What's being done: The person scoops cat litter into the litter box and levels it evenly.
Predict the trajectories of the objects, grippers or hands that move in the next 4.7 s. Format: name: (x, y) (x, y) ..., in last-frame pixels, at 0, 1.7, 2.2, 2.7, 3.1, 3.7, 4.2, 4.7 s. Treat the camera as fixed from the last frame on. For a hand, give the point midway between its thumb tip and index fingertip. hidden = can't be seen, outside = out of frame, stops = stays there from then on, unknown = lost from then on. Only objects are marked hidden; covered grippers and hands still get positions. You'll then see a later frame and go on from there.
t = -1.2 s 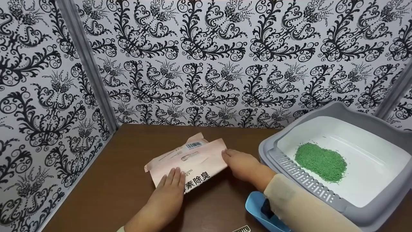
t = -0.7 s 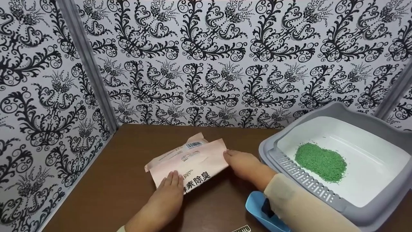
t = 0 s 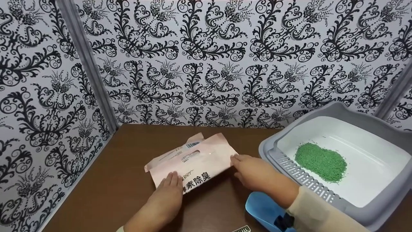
white sealing clip: (241, 229) hidden hidden hidden hidden (212, 218) (211, 191) (208, 181)
blue plastic scoop: (268, 214) (268, 214) (273, 213) (279, 212) (279, 212) (279, 212) (279, 212) (278, 205)

